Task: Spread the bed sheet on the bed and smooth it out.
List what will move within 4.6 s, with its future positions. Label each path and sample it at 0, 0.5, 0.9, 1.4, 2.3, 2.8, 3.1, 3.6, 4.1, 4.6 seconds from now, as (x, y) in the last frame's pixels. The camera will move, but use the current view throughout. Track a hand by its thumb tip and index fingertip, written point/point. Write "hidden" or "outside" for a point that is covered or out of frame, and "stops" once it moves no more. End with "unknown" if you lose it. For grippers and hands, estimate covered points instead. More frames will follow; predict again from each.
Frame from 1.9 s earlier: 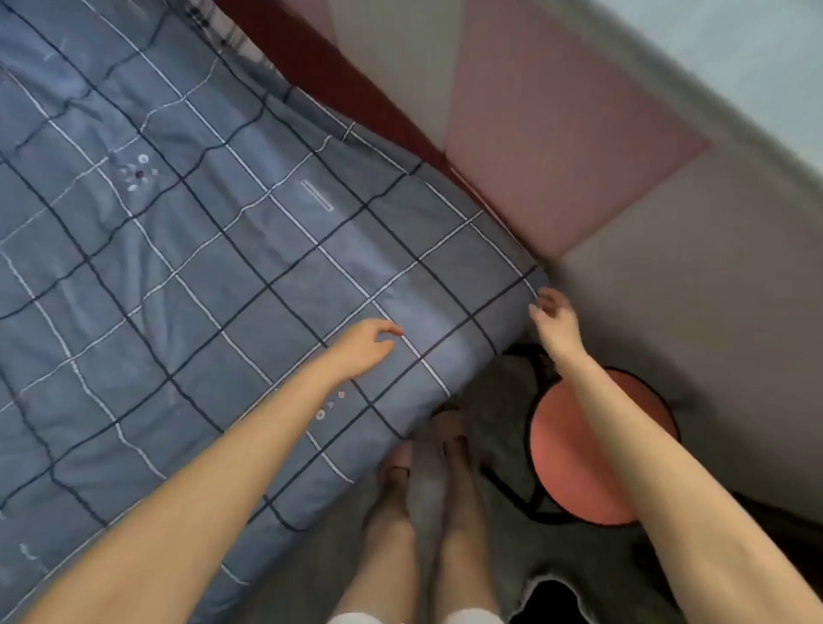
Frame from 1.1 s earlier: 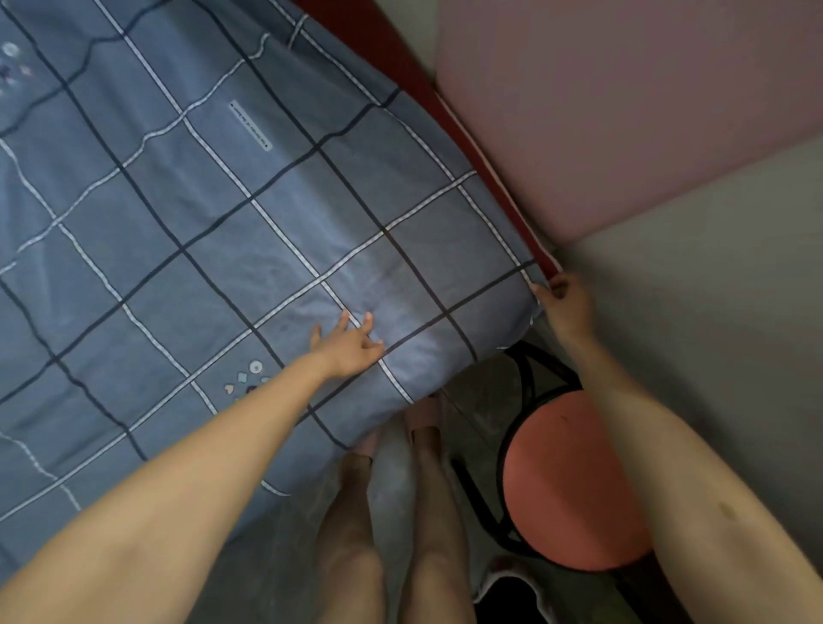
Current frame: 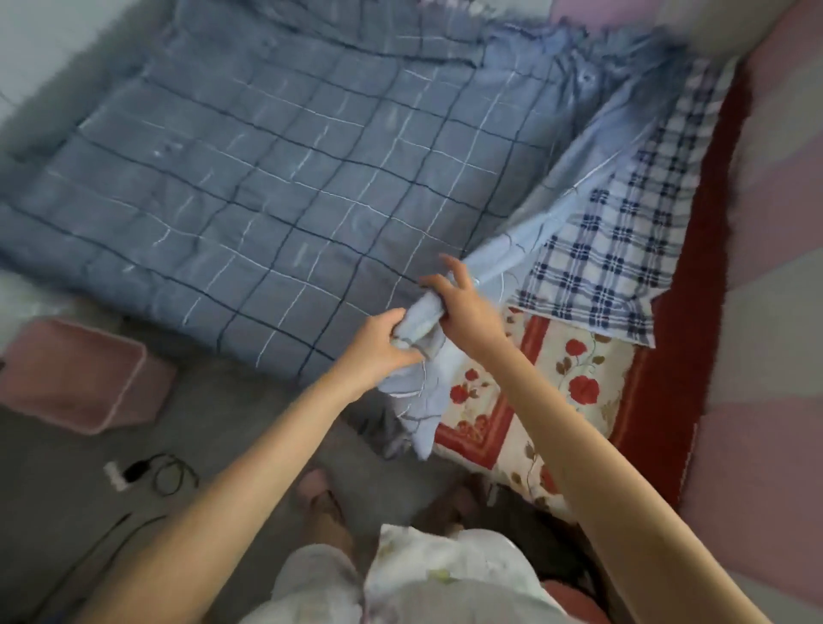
blue grid-patterned bed sheet: (347, 180) (171, 148) (121, 137) (137, 130) (115, 173) (238, 186) (238, 186) (183, 212) (190, 236) (254, 253)
left hand: (427, 357)/(417, 343) (75, 289)/(81, 263) outside outside outside (4, 221)/outside (147, 290)/(137, 272) (251, 333)/(246, 315) (242, 336)/(247, 330) (332, 363)/(337, 360)
right hand: (450, 308)/(426, 277) (191, 217)/(196, 208) (48, 147)/(66, 114) outside outside (23, 193)/(16, 186) (170, 221)/(181, 212) (298, 266)/(310, 267) (297, 239)/(292, 212) (377, 262)/(372, 241)

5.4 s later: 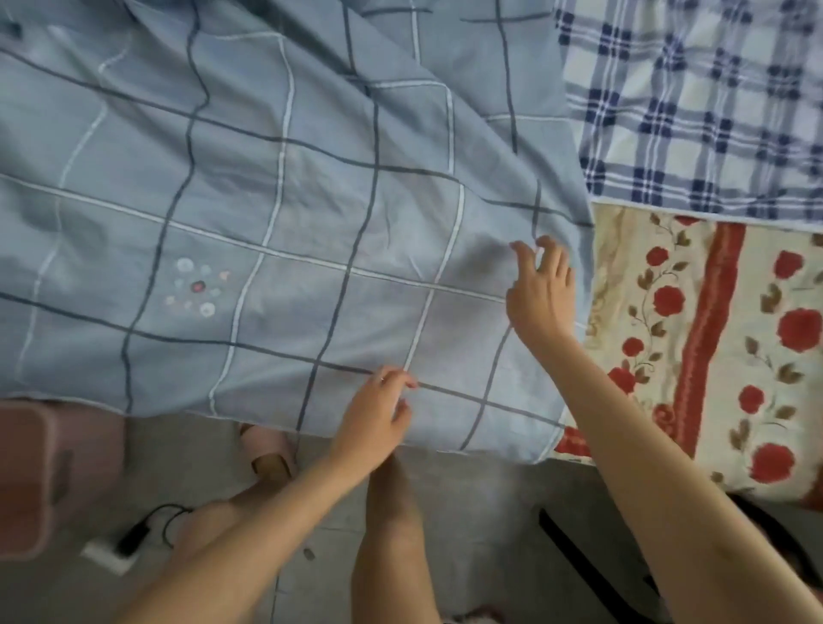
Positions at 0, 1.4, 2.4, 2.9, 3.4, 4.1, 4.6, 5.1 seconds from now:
blue grid-patterned bed sheet: (309, 193) outside outside outside outside outside outside outside
left hand: (404, 401)/(412, 389) outside outside outside outside outside outside outside
right hand: (526, 286)/(521, 241) outside outside outside outside outside outside outside

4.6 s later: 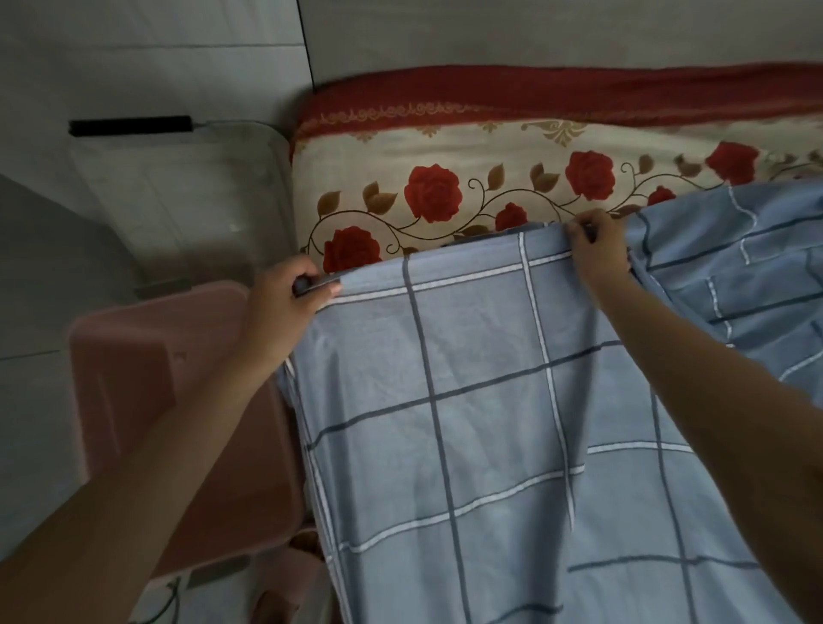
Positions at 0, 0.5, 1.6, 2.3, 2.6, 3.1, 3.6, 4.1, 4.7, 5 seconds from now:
blue grid-patterned bed sheet: (566, 425) (564, 422) (585, 562) outside outside outside outside hidden hidden hidden
left hand: (337, 283)/(322, 292) (336, 317)/(319, 312) (345, 558)/(366, 581) outside outside outside outside unknown
right hand: (569, 220)/(569, 220) (571, 231)/(569, 202) outside outside outside outside unknown

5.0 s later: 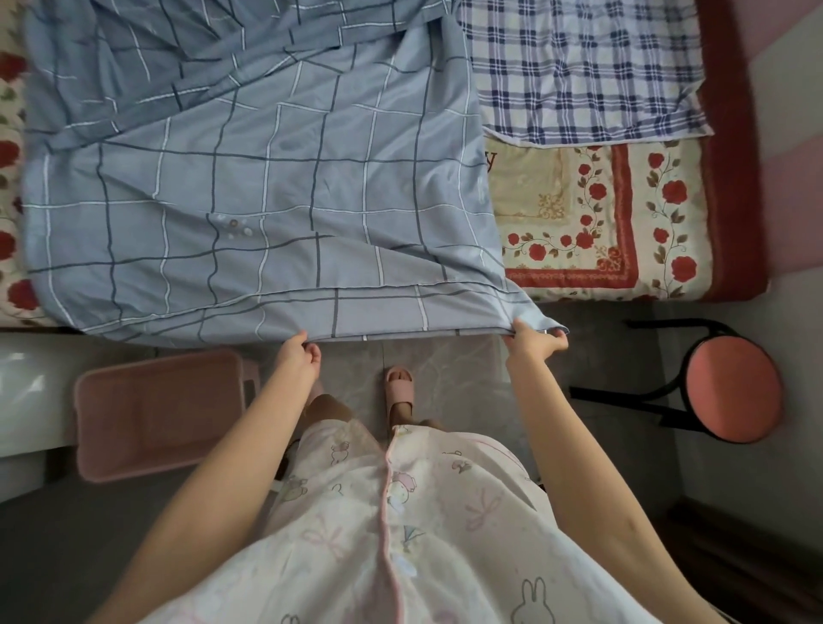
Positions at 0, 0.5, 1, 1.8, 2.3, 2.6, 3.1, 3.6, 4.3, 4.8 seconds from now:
blue grid-patterned bed sheet: (264, 142) (267, 136) (269, 149) (247, 111) (236, 120) (215, 119) (179, 74) (142, 44) (138, 53) (132, 58)
left hand: (311, 333)/(308, 335) (282, 330)/(274, 324) (278, 350)/(283, 340) (288, 324)/(291, 316) (312, 304)/(307, 309) (307, 295)/(302, 295) (181, 272)/(168, 278) (148, 278)/(158, 284) (133, 317)/(113, 313) (88, 291)/(80, 294)
right hand: (513, 318)/(553, 328) (519, 305)/(524, 295) (489, 335)/(490, 325) (504, 285)/(515, 298) (343, 359)/(344, 302) (343, 310)/(345, 310) (338, 240)/(338, 238) (296, 201)/(316, 214) (330, 245)/(340, 247) (331, 225)/(344, 236)

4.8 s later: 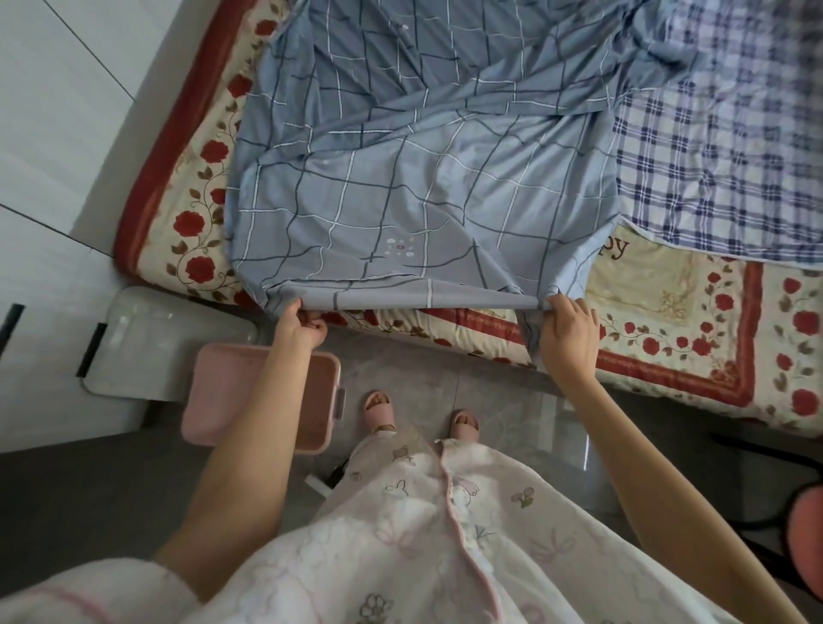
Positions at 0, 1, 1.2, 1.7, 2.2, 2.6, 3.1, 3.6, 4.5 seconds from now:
blue grid-patterned bed sheet: (431, 142) (418, 152) (418, 152) outside (443, 76) (406, 180) (402, 247) (445, 261) (478, 231)
left hand: (306, 298)/(305, 301) (291, 316)/(306, 313) (292, 304)/(297, 309) (274, 19)/outside (284, 193)/(270, 218) (302, 286)/(297, 293) (310, 323)/(308, 343) (482, 362)/(463, 380) (524, 316)/(468, 282)
right hand: (552, 308)/(544, 313) (527, 386)/(537, 368) (526, 392)/(532, 391) (687, 102)/(699, 29) (570, 279)/(557, 252) (512, 329)/(508, 314) (474, 371)/(487, 348) (607, 401)/(610, 399) (595, 284)/(600, 280)

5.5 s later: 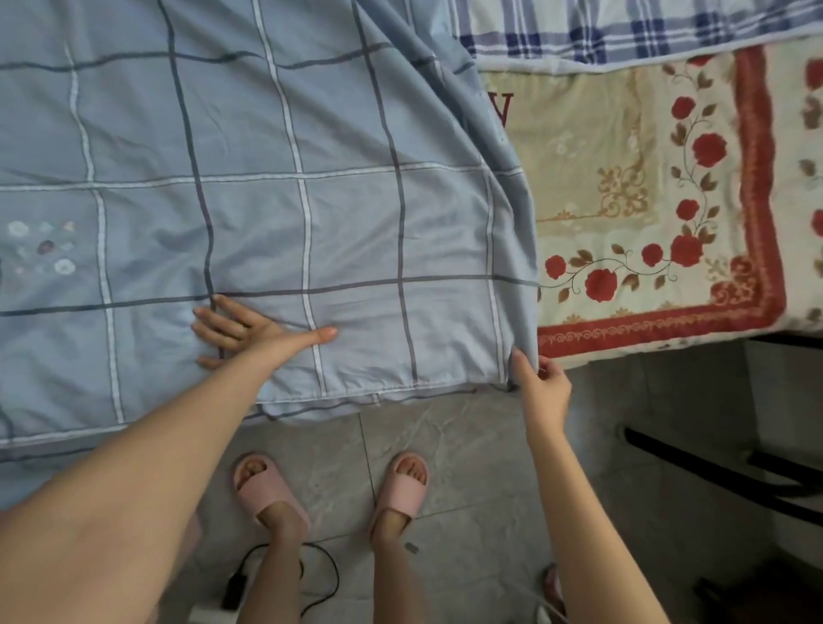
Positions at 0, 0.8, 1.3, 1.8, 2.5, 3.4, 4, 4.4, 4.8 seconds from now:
blue grid-patterned bed sheet: (244, 180) (266, 198) (248, 205) (158, 231) outside outside outside outside outside
left hand: (348, 333)/(218, 299) (347, 343)/(222, 308) (329, 343)/(243, 300) (145, 468)/(122, 428) outside outside outside outside outside
right hand: (520, 350)/(520, 359) (460, 356)/(453, 308) (482, 365)/(503, 313) (350, 404)/(338, 350) outside outside outside outside outside

